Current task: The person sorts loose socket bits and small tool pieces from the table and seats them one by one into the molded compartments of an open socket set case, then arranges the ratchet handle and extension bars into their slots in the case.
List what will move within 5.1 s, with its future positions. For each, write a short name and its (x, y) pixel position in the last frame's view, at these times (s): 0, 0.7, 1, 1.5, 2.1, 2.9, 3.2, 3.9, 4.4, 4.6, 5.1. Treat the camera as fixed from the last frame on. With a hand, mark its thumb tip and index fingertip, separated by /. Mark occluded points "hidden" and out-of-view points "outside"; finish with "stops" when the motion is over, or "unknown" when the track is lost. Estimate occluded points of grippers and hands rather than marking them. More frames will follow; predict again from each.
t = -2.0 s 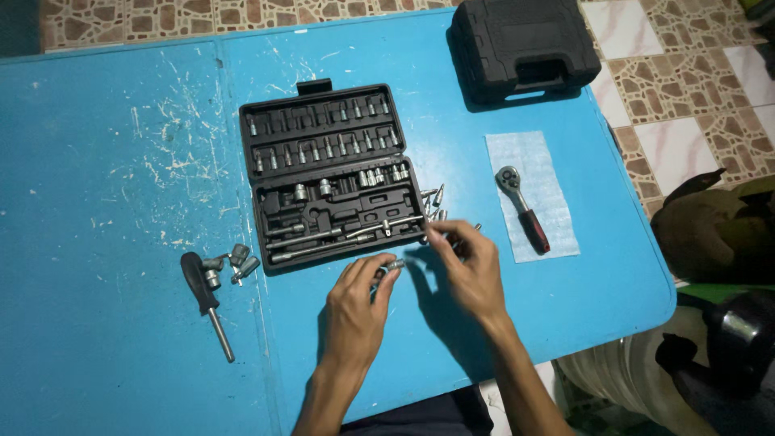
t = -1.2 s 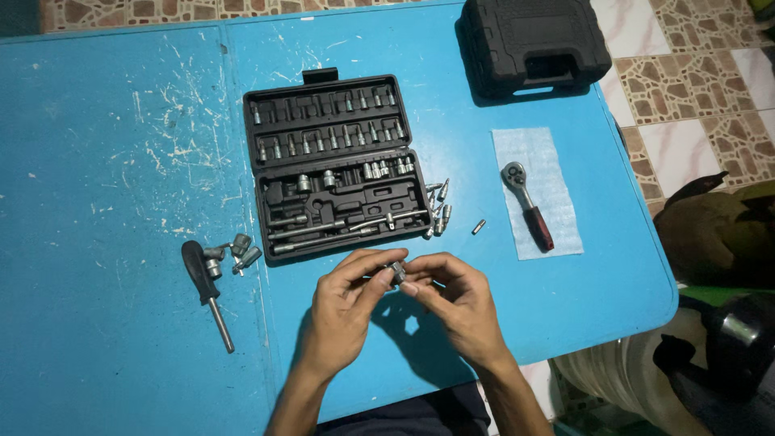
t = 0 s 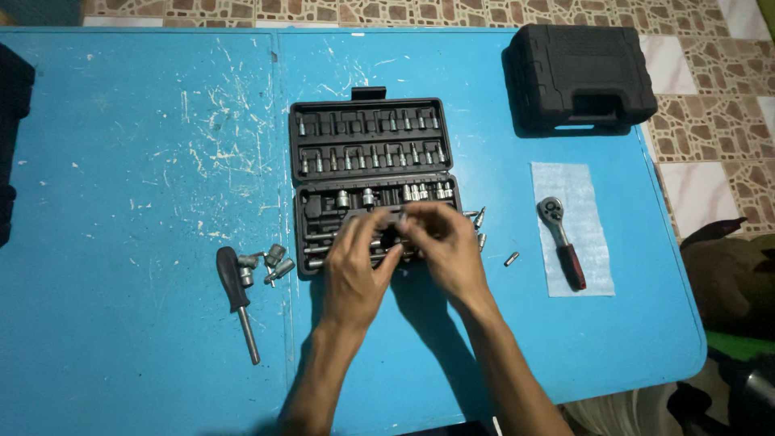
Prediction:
large chrome socket: (401, 220) (389, 192) stops
slim metal bit adapter: (511, 259) (511, 259) (511, 259) (511, 259) (482, 263) (421, 239) (404, 215) (461, 231) (446, 250) (443, 251) (449, 248)
left hand: (401, 245)/(384, 215) (369, 225)/(353, 208) (369, 229)/(358, 211) (462, 258)/(460, 244) (493, 276)/(487, 259) (422, 246)/(414, 226) (402, 222)/(394, 203) (405, 213)/(404, 209) (414, 224)/(410, 220) (420, 234)/(414, 222) (433, 260)/(439, 242)
right hand: (402, 223)/(405, 208) (388, 204)/(404, 187) (476, 229)/(485, 220) (515, 263)/(535, 242) (489, 281)/(499, 254) (429, 240)/(424, 233) (414, 203)/(404, 202) (467, 226)/(463, 219) (452, 246)/(455, 236) stops

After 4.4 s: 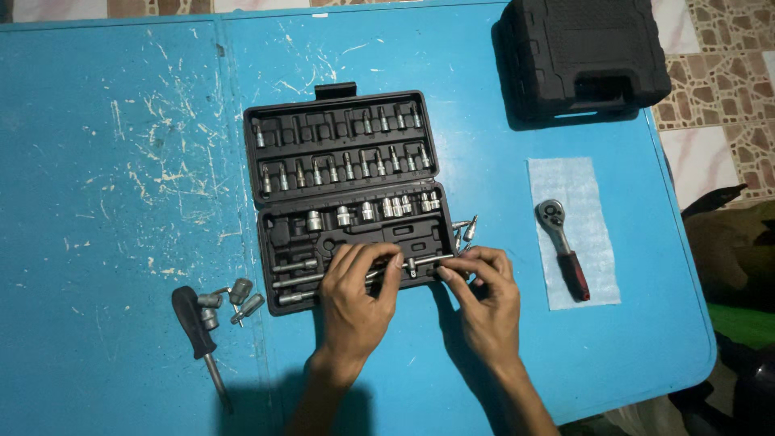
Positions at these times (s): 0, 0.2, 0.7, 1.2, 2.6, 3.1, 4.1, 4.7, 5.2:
left hand: (398, 258)/(393, 253) (406, 267)/(399, 253) (422, 292)/(428, 272) (424, 290)/(428, 272) (421, 286)/(424, 270) (422, 288)/(425, 270) (411, 284)/(424, 268) (412, 284)/(425, 269) (424, 290)/(436, 272)
right hand: (443, 275)/(446, 262) (444, 276)/(446, 263) (449, 279)/(450, 259) (447, 279)/(454, 268) (454, 286)/(451, 261) (449, 289)/(448, 264) (440, 287)/(437, 268) (487, 285)/(503, 265) (465, 297)/(480, 273)

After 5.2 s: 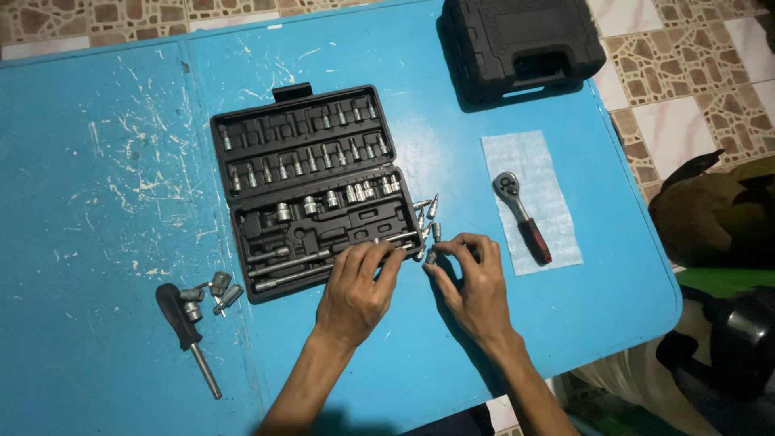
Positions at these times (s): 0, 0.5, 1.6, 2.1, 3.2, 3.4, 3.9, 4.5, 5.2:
medium chrome socket: (431, 257) (454, 284) (441, 334) (437, 336) (393, 321) (378, 310) (287, 250) (335, 198) (332, 198)
small chrome socket: (419, 256) (419, 256) (419, 256) (419, 256) (419, 256) (419, 256) (428, 265) (420, 265) (413, 275)
left hand: (388, 269)/(397, 250) (443, 288)/(442, 280) (429, 338)/(436, 313) (422, 334)/(435, 319) (394, 322)/(402, 294) (376, 313)/(387, 292) (286, 262)/(284, 240) (332, 196)/(337, 182) (324, 193)/(340, 188)
right hand: (428, 271)/(439, 247) (448, 297)/(462, 272) (444, 348)/(469, 314) (436, 349)/(470, 315) (435, 283)/(442, 257) (417, 277)/(436, 250) (416, 273)/(432, 259) (413, 270)/(417, 261) (408, 278)/(410, 268)

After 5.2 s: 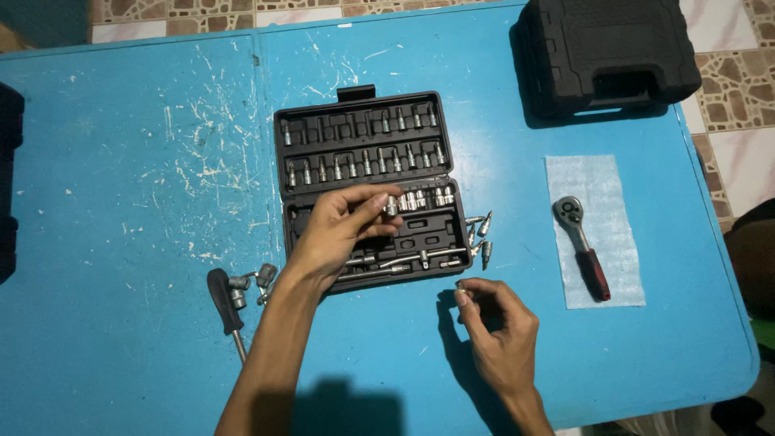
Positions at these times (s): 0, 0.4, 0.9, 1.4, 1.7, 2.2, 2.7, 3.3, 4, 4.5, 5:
small chrome socket: (461, 291) (468, 278) (470, 271) (465, 268) (454, 271) (434, 283) (438, 287) (437, 287) (430, 204) (433, 196) (433, 196)
left hand: (384, 199)/(399, 195) (388, 203)/(393, 193) (400, 207)/(398, 199) (399, 219)/(398, 208) (417, 244)/(417, 234) (421, 279)/(433, 266) (424, 285)/(440, 271) (429, 278)/(445, 268) (395, 248)/(391, 232) (386, 249)/(383, 236) (421, 263)/(418, 250)
right hand: (460, 295)/(463, 285) (468, 287)/(468, 278) (469, 279)/(471, 269) (467, 276)/(464, 263) (455, 281)/(461, 262) (440, 302)/(460, 273) (439, 305)/(463, 278) (435, 300)/(458, 272) (434, 210)/(441, 200) (461, 204)/(464, 190) (486, 260)/(496, 235)

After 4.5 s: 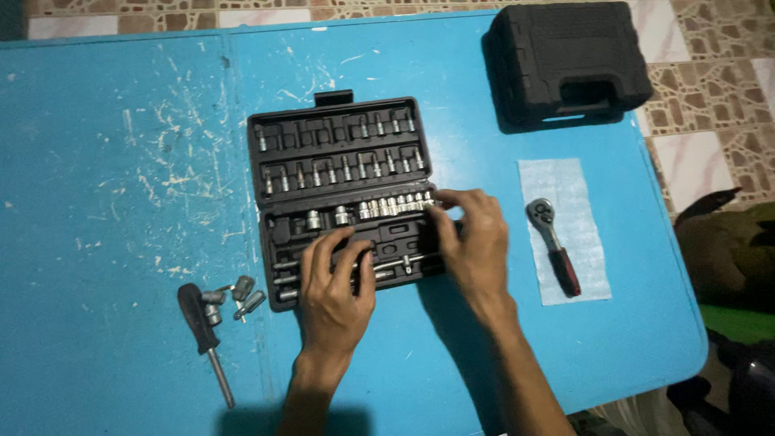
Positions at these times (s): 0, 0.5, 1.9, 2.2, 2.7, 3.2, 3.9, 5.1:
chrome bit socket: hidden (468, 252) (406, 333) (403, 328) (372, 283) (339, 191) (300, 125) (335, 131)
chrome bit socket: (462, 228) (462, 228) (462, 228) (462, 228) (462, 228) (464, 227) (460, 192) (347, 126)
left hand: (367, 259)/(364, 245) (403, 271)/(399, 258) (384, 344)/(399, 330) (395, 350)/(399, 329) (373, 303)/(380, 279) (343, 199)/(340, 188) (305, 129)/(294, 119) (333, 115)/(324, 122)
right hand: (440, 211)/(443, 197) (465, 265)/(474, 240) (417, 337)/(424, 294) (415, 329)/(420, 295) (469, 237)/(484, 210) (462, 234)/(475, 224) (459, 195)/(462, 186) (346, 117)/(354, 111)

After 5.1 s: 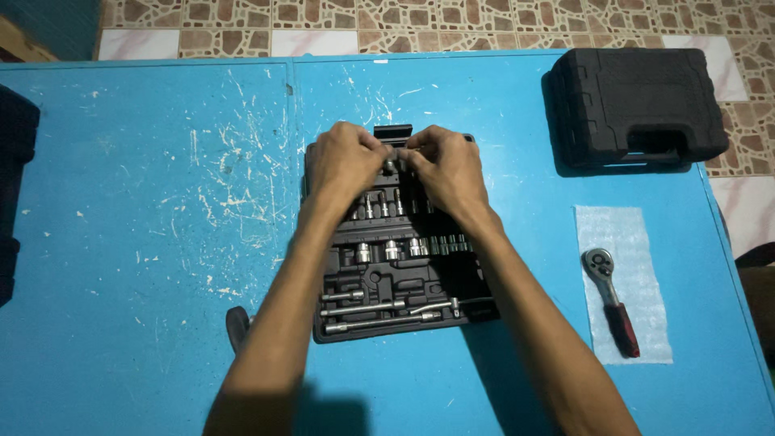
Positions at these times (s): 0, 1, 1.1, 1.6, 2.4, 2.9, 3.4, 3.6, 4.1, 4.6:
chrome bit socket: (506, 296) (506, 296) (506, 296) (506, 296) (506, 296) (506, 296) (506, 296) (506, 296) (509, 302) (537, 302)
left hand: (389, 148)/(379, 154) (377, 151)/(371, 148) (381, 153)/(372, 151) (383, 165)/(372, 158) (388, 170)/(375, 165) (389, 171)/(376, 161) (387, 159)/(376, 149) (429, 180)/(425, 170) (516, 260)/(511, 259) (513, 274)/(514, 263)
right hand: (404, 153)/(412, 145) (400, 164)/(409, 154) (399, 166)/(408, 158) (397, 166)/(407, 161) (397, 169)/(411, 165) (413, 157)/(419, 161) (514, 213)/(511, 208) (528, 273)/(528, 255) (527, 320)/(532, 305) (563, 322)/(564, 317)

